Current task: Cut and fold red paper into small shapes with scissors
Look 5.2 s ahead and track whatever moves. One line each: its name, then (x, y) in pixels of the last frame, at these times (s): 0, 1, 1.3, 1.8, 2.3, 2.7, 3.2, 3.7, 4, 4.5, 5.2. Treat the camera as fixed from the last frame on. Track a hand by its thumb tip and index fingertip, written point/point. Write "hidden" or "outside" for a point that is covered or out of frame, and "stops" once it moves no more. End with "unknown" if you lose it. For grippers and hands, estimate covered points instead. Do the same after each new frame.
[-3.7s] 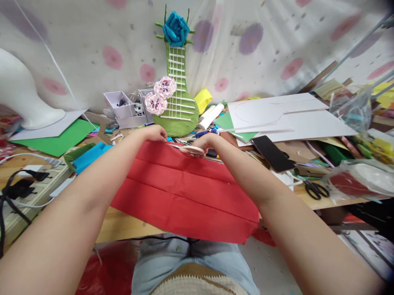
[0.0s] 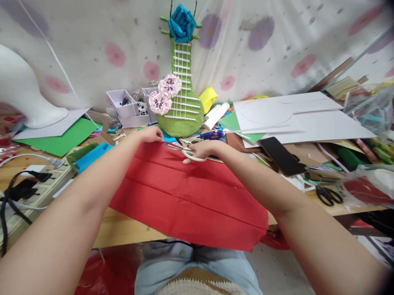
white-handled scissors: hidden (174, 147) (172, 147) (170, 146) (170, 146) (171, 146) (168, 145) (163, 145) stops
left hand: (163, 142)/(161, 142) (162, 140)/(161, 140) (162, 140)/(161, 141) (160, 139)/(159, 140) (160, 139)/(159, 140) (160, 139)/(159, 140) (159, 138)/(158, 139) (161, 139)/(159, 139) (161, 138)/(159, 138) (141, 136)/(141, 135) (138, 134)/(138, 135)

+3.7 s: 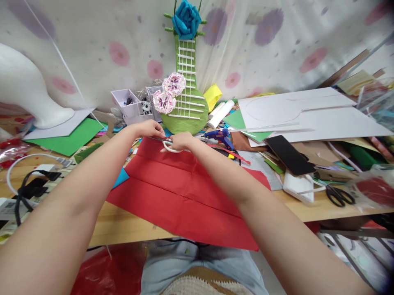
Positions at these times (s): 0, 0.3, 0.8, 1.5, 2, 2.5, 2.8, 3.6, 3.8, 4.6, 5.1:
left hand: (165, 138)/(163, 138) (165, 137)/(163, 138) (145, 136)/(146, 134) (142, 134)/(143, 134) (143, 137)/(141, 130) unknown
right hand: (160, 152)/(172, 144) (160, 151)/(172, 145) (162, 153)/(174, 146) (161, 152)/(172, 145) (161, 150)/(172, 144) (164, 151)/(172, 141) (160, 151)/(169, 142) (159, 149)/(168, 141) (157, 148)/(167, 141) (158, 147)/(170, 143) (161, 144)/(170, 140)

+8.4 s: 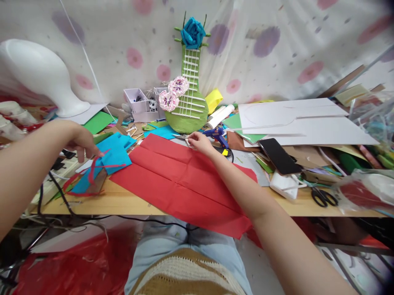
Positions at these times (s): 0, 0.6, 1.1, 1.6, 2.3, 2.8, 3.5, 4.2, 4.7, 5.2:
large red paper sheet: (182, 182) (182, 182) (182, 182) (182, 182) (182, 182) (181, 183) (167, 172) (164, 176) (168, 170) (163, 169)
blue paper pieces: (111, 156) (111, 156) (113, 154) (118, 146) (118, 142) (104, 137) stops
left hand: (101, 157)/(92, 150) (142, 146)/(137, 140) (121, 143)/(116, 129) (119, 134)/(115, 130) (130, 136)/(127, 128) (125, 186)/(140, 174) (125, 123)/(132, 126) unknown
right hand: (189, 140)/(188, 140) (194, 147)/(192, 145) (181, 148)/(180, 146) (184, 147)/(183, 145) (190, 145)/(188, 144) (201, 147)/(198, 143) (197, 142)/(197, 138) (177, 144)/(178, 145) (190, 145)/(191, 142) (185, 147)/(186, 144)

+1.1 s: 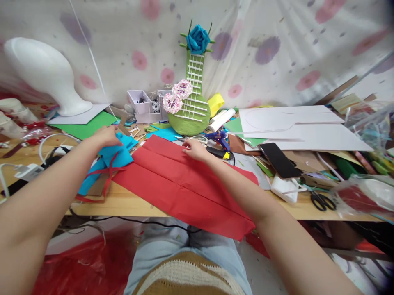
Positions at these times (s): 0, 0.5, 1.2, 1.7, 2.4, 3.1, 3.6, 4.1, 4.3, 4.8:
large red paper sheet: (185, 185) (185, 185) (185, 185) (184, 184) (171, 173) (166, 177) (170, 172) (165, 170) stops
blue paper pieces: (116, 154) (122, 146) (125, 142) (104, 140) stops
left hand: (124, 144)/(119, 129) (123, 134)/(119, 130) (134, 137)/(131, 128) (128, 186)/(142, 174) (131, 123)/(138, 126) unknown
right hand: (183, 150)/(182, 147) (187, 149)/(186, 146) (193, 146)/(191, 146) (204, 149)/(201, 145) (200, 144)/(200, 140) (181, 146)/(181, 147) (193, 147)/(194, 144) (188, 149)/(189, 145) (188, 148)/(189, 146) (199, 140)/(199, 139)

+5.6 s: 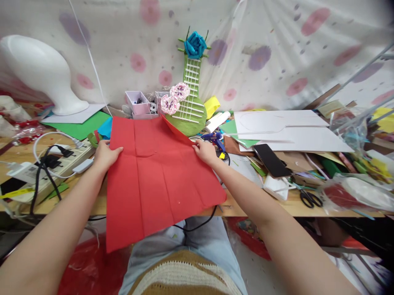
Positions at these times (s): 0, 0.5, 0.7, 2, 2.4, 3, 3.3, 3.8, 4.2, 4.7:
large red paper sheet: (157, 174) (159, 174) (151, 175) (147, 176) (148, 175) (149, 177) (145, 177) (144, 178) (143, 177) (150, 176)
left hand: (124, 148)/(113, 143) (151, 160)/(151, 152) (173, 178)/(175, 167) (150, 166)/(152, 157) (150, 165)/(151, 157) (152, 160)/(149, 163) (143, 163)/(140, 167) (141, 167)/(138, 170) (140, 169)/(138, 170) (130, 155)/(124, 150)
right hand: (194, 145)/(195, 145) (189, 141)/(190, 142) (175, 147)/(177, 146) (153, 160)/(157, 159) (157, 162)/(158, 159) (163, 154)/(163, 151) (167, 156)/(166, 153) (163, 159)/(168, 151) (164, 158)/(168, 150) (168, 152)/(169, 144)

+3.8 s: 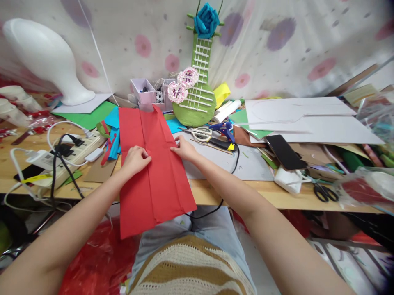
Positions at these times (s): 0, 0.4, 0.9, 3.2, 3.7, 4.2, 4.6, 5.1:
large red paper sheet: (151, 168) (151, 167) (157, 166) hidden (171, 151) (163, 150) (156, 133) (162, 136)
white-handled scissors: (199, 134) (199, 134) (199, 134) (201, 134) (206, 135) (183, 134) (186, 119) (180, 116)
left hand: (149, 157)/(146, 160) (148, 159)/(146, 160) (138, 145)/(131, 139) unknown
right hand: (171, 149)/(175, 141) (171, 148)/(175, 140) (176, 143)/(176, 134) (205, 136)/(207, 132) (202, 140)/(208, 140) (181, 134)/(187, 135) (183, 120)/(187, 122) (182, 119)/(188, 115)

